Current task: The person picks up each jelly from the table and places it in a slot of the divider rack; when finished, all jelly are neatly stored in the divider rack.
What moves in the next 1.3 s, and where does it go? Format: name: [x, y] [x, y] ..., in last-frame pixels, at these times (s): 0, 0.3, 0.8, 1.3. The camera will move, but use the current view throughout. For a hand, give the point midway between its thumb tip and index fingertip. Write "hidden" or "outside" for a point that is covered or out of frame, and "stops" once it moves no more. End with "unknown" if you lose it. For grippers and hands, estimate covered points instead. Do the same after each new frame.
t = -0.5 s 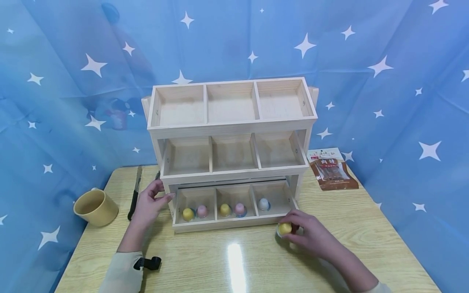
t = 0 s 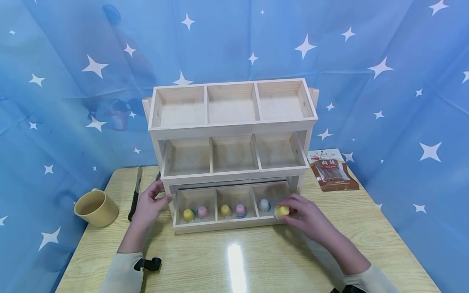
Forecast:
yellow jelly cup: [282, 212] [279, 206] [278, 202] [277, 203]
right hand: [285, 214] [282, 207] [281, 203] [280, 204]

